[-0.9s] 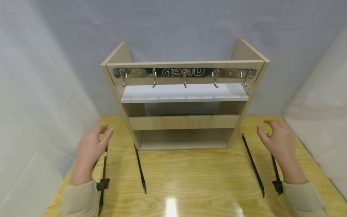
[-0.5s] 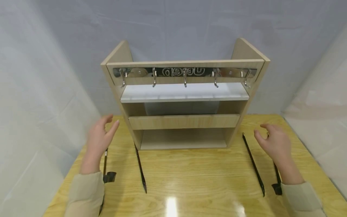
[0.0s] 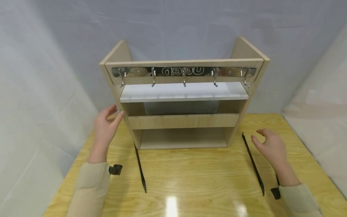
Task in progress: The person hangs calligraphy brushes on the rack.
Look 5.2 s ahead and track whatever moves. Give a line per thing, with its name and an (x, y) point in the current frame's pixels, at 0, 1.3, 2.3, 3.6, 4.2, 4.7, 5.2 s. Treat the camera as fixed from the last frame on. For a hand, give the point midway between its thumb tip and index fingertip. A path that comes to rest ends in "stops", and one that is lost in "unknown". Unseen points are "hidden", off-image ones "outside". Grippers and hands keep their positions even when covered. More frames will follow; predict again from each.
black calligraphy brush with inscription: (253, 163) (253, 163) (253, 162) (254, 163) (254, 162) (254, 160) (257, 156)
left hand: (117, 109) (123, 100) stops
right hand: (247, 133) (246, 151) (245, 153) (243, 153) (243, 152) (244, 149) (248, 146)

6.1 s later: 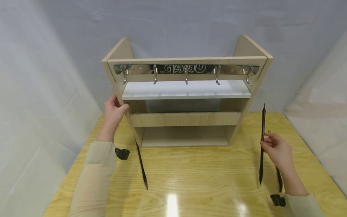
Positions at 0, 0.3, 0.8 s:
black calligraphy brush with inscription: (262, 144) (263, 141) (263, 137)

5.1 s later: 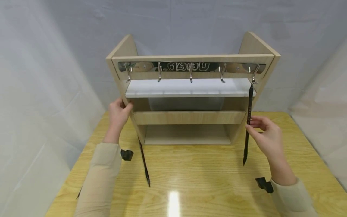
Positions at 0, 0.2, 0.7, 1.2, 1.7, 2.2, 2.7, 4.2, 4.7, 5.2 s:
black calligraphy brush with inscription: (248, 123) (247, 122) (245, 118) (242, 114) (241, 112) stops
right hand: (241, 121) (240, 121) (237, 119) (234, 115) (233, 114) (232, 114) (232, 115) (244, 122) (246, 123) (249, 126)

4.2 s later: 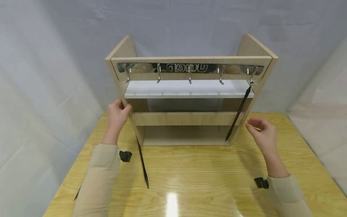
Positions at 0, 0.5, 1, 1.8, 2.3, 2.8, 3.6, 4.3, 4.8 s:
right hand: (242, 123) (245, 124) (248, 127) (254, 130) (260, 133) (263, 136) (268, 138) (271, 141) (273, 145)

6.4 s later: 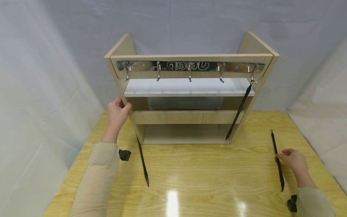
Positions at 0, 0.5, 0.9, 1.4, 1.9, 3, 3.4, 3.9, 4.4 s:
black calligraphy brush with bent tip: (278, 160) (278, 161) (276, 160) (276, 160) (276, 155) (279, 141) (276, 140) (270, 138) (263, 135)
right hand: (272, 152) (269, 154) (267, 154) (267, 155) (267, 149) (270, 142) (267, 142) (261, 141) (254, 141)

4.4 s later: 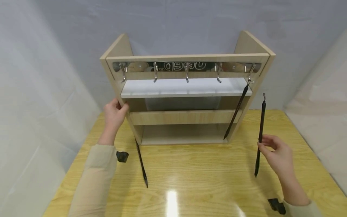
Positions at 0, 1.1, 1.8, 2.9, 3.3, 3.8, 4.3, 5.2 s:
black calligraphy brush with bent tip: (261, 134) (238, 125) (228, 121) (223, 120) (220, 120) (218, 119) (216, 116) (213, 111)
right hand: (252, 140) (230, 131) (221, 127) (216, 127) (214, 126) (212, 124) (209, 123) (205, 119)

